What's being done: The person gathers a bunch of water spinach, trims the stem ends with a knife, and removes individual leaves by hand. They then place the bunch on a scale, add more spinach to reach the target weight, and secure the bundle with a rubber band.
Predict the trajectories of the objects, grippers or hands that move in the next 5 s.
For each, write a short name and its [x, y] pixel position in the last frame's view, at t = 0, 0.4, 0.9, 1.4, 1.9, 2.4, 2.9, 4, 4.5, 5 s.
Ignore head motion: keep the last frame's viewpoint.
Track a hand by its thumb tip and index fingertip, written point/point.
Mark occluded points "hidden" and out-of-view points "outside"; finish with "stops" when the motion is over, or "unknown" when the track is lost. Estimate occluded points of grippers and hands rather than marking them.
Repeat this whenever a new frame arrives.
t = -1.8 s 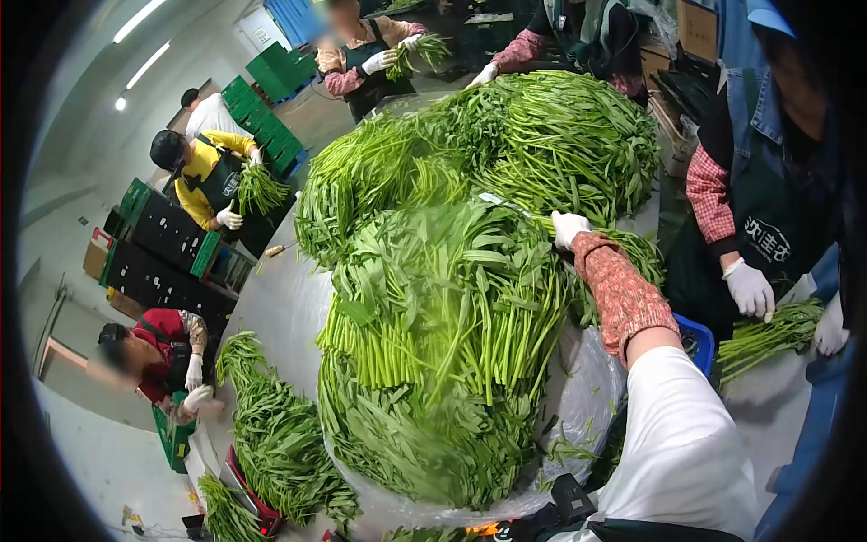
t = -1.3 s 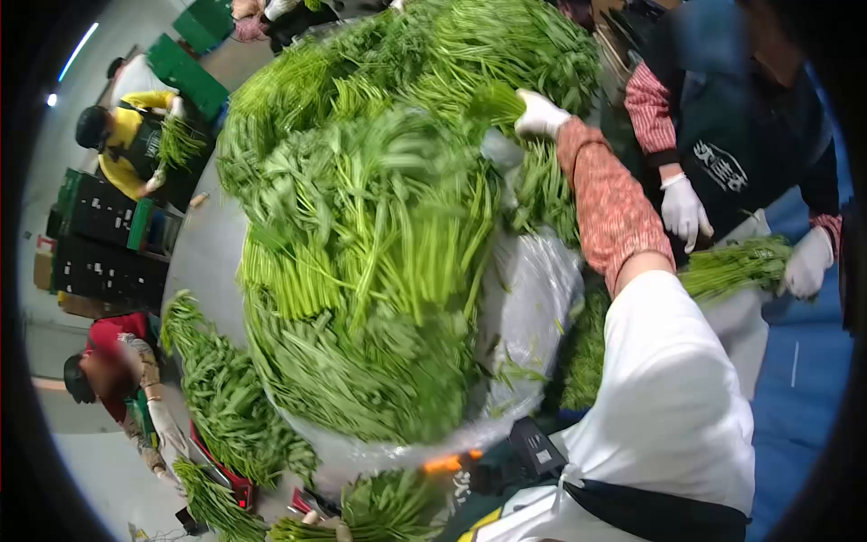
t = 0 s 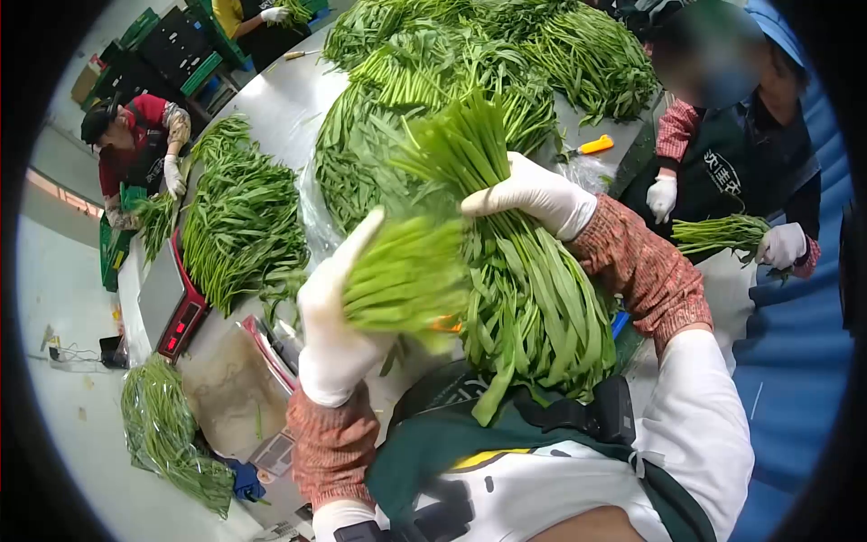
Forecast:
large water spinach bunch: [512, 251] [523, 289] [552, 260] [588, 216] [320, 42] [256, 60] [292, 113] stops
thick-stemmed water spinach bunch: [400, 282] [439, 317] [373, 323] [336, 351] [318, 381] [293, 329] [315, 323] [312, 361] [472, 344] [499, 316]
orange utility knife: [444, 325] [444, 325] [444, 325] [444, 325] [444, 325] [444, 325] hidden [406, 326] [573, 378] [635, 375]
left hand: [400, 295]/[370, 225] [456, 309]/[444, 264] [393, 331]/[376, 265] [361, 353]/[329, 296] [346, 390]/[317, 337] [310, 333]/[299, 297] [310, 313]/[329, 297] [322, 357]/[313, 346] [493, 343]/[490, 324] [519, 306]/[513, 289]
right hand: [468, 210]/[444, 174] [478, 278]/[438, 224] [520, 210]/[510, 175] [574, 162]/[576, 112] [246, 62]/[188, 46] [226, 107]/[221, 108] [282, 135]/[257, 125] [436, 328]/[428, 313] [535, 347]/[540, 324] [587, 347]/[593, 344]

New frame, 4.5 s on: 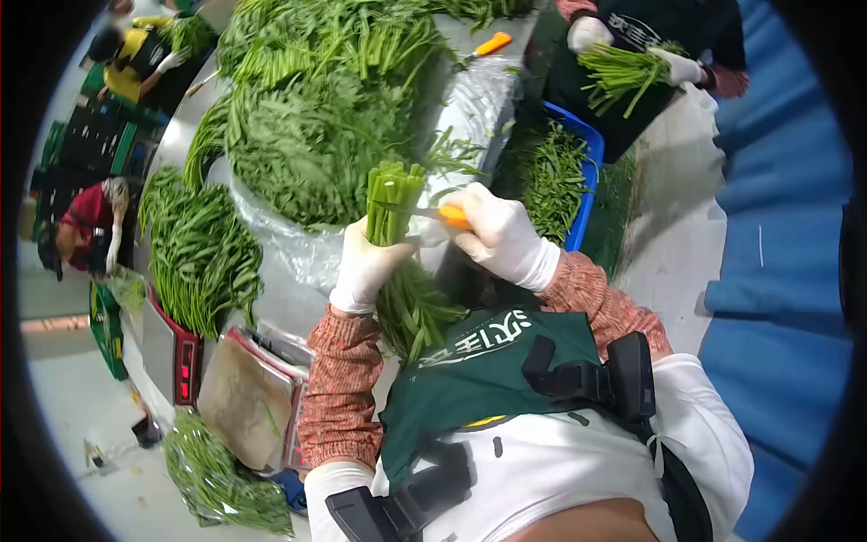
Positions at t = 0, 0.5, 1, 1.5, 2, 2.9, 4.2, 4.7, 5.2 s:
thick-stemmed water spinach bunch: [398, 251] [428, 221] [363, 193] [240, 301] [250, 322] [396, 275] [460, 165] [435, 175] [466, 183]
orange utility knife: [450, 215] [568, 215] [544, 234] [342, 336] stops
left hand: [418, 241]/[409, 226] [443, 203]/[432, 190] [358, 175]/[340, 159] [149, 361]/[129, 326] [175, 371]/[147, 329] [361, 241]/[353, 211] [400, 219]/[392, 210] [448, 196]/[446, 197] [390, 179]/[390, 180]
right hand: [458, 229]/[448, 202] [533, 220]/[540, 217] [521, 239]/[531, 237] [400, 311]/[380, 296] [426, 226]/[418, 207] [463, 325]/[414, 239] [490, 216]/[503, 174] [504, 230]/[498, 189] [525, 224]/[517, 188]

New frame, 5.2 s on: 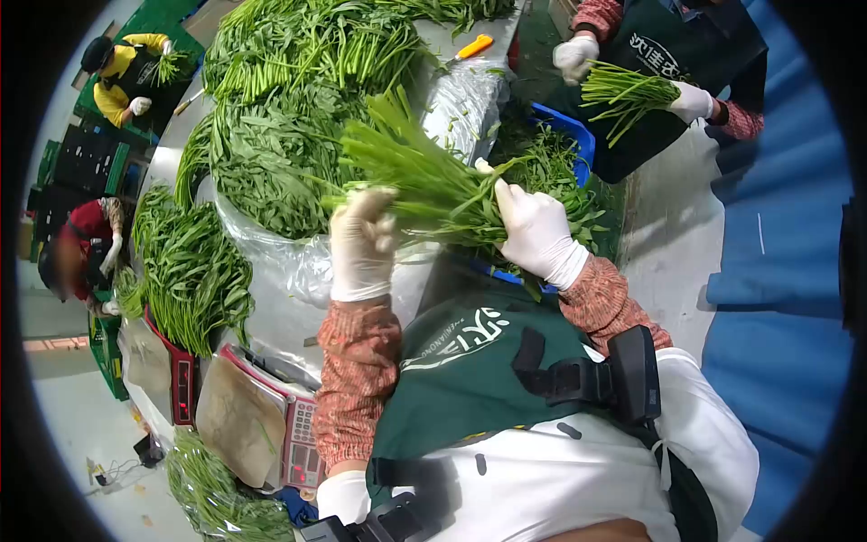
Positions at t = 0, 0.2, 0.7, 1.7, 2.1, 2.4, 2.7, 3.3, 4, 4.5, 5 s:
thick-stemmed water spinach bunch: [447, 187] [511, 186] [524, 158] [595, 159] [581, 167] [614, 155] [598, 142] [604, 144] [623, 142] [590, 152] [594, 145]
left hand: [364, 186]/[365, 188] [246, 202]/[248, 196] [460, 188]/[457, 180] [439, 143]/[450, 140] [525, 163]/[528, 163] [363, 113]/[372, 119] [423, 125]/[427, 129] [514, 141]/[512, 118] [471, 145]/[468, 112] [470, 111]/[480, 101] [450, 114]/[468, 116]
right hand: [512, 226]/[501, 189] [555, 227]/[553, 185] [561, 213]/[573, 165] [617, 215]/[636, 186] [610, 216]/[624, 169] [620, 208]/[657, 163] [617, 202]/[650, 155] [623, 198]/[642, 152] [632, 204]/[662, 169] [611, 203]/[639, 162] [612, 195]/[648, 147]

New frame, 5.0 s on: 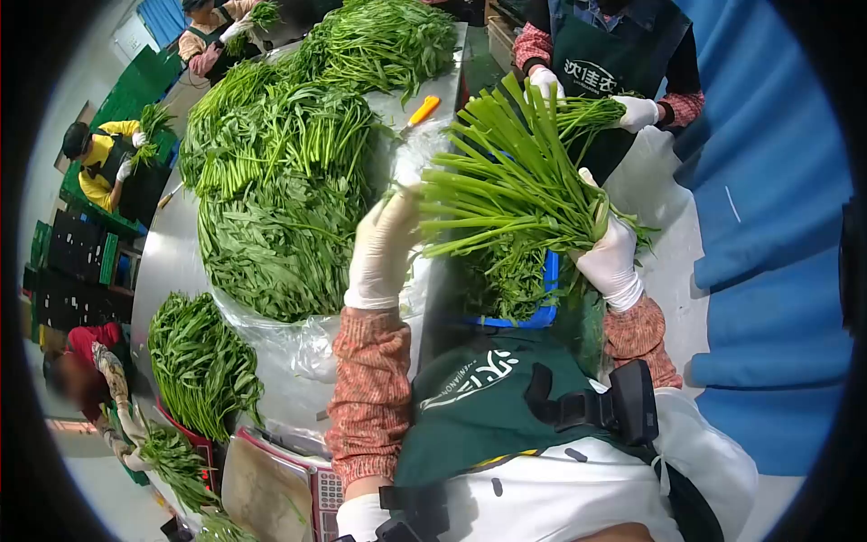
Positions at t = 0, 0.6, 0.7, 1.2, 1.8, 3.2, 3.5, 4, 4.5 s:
thick-stemmed water spinach bunch: [535, 187] [526, 191] [525, 193] [520, 217] [521, 213] [566, 180] [548, 187] [501, 215] [531, 212]
left hand: [400, 195]/[418, 190] [410, 212]/[452, 201] [425, 217]/[460, 210] [455, 242]/[459, 229] [390, 210]/[403, 199] [435, 236]/[430, 207] [410, 218]/[404, 208] [426, 232]/[435, 234] [373, 224]/[380, 217]
right hand: [563, 227]/[584, 174] [554, 239]/[564, 199] [554, 237]/[563, 197] [558, 241]/[565, 195] [556, 243]/[565, 189] [569, 236]/[577, 194] [557, 251]/[557, 208] [527, 267]/[529, 223] [550, 258]/[545, 212]

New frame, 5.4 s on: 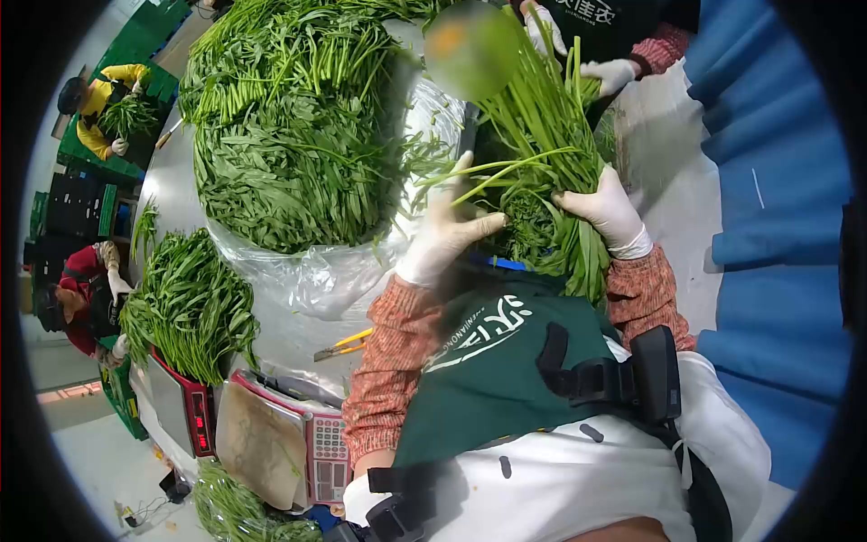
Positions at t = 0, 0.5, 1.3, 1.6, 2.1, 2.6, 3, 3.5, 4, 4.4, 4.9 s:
thick-stemmed water spinach bunch: [555, 156] [516, 166] [548, 157] [526, 171] [540, 167] [515, 180] [512, 178] [521, 192] [571, 214] [588, 216] [580, 220]
small water spinach bunch: [585, 88] [585, 88] [585, 88] [585, 88] [585, 88] [585, 88] [585, 88] [585, 88] [585, 88] [585, 88] [450, 81]
left hand: [498, 213]/[474, 161] [452, 172]/[457, 190] [430, 168]/[425, 162] [423, 159]/[432, 161] [407, 175]/[398, 149] [450, 157]/[430, 141] [317, 147]/[314, 144] [428, 168]/[415, 143] [399, 139]/[391, 138] [470, 52]/outside [401, 102]/[401, 98]
right hand: [558, 193]/[552, 158] [544, 223]/[527, 181] [572, 236]/[552, 194] [560, 249]/[537, 187] [557, 231]/[538, 188] [544, 253]/[519, 210] [560, 255]/[538, 210] [558, 256]/[530, 210] [596, 259]/[595, 225] [610, 262]/[611, 236] [602, 261]/[592, 232]

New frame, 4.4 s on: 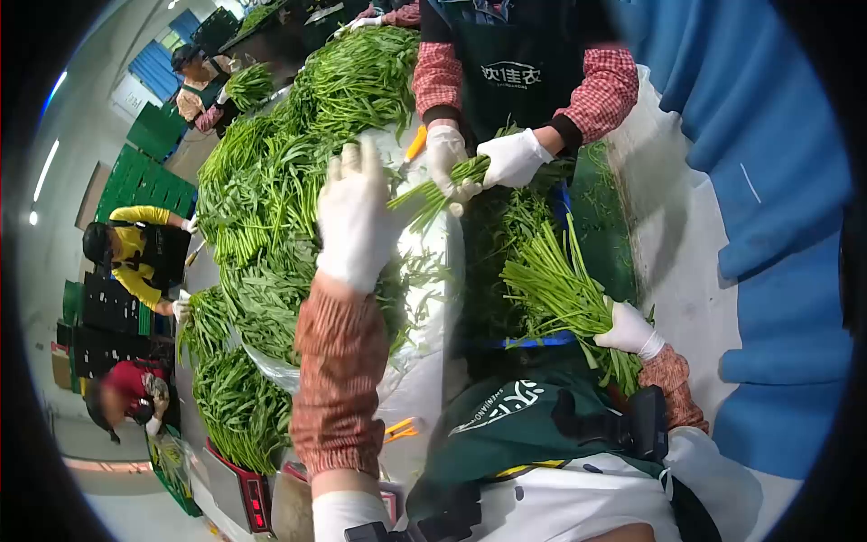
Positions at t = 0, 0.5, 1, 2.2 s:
thick-stemmed water spinach bunch: [569, 298] [560, 305] [461, 342] [381, 377]
small water spinach bunch: [467, 176] [402, 224] [164, 349] [207, 432]
left hand: [407, 205]/[373, 151] [376, 243]/[375, 239] [178, 386]/[169, 385] [221, 466]/[203, 455]
right hand: [595, 337]/[595, 310] [587, 339]/[574, 314] [508, 376]/[486, 356] [420, 420]/[406, 393]

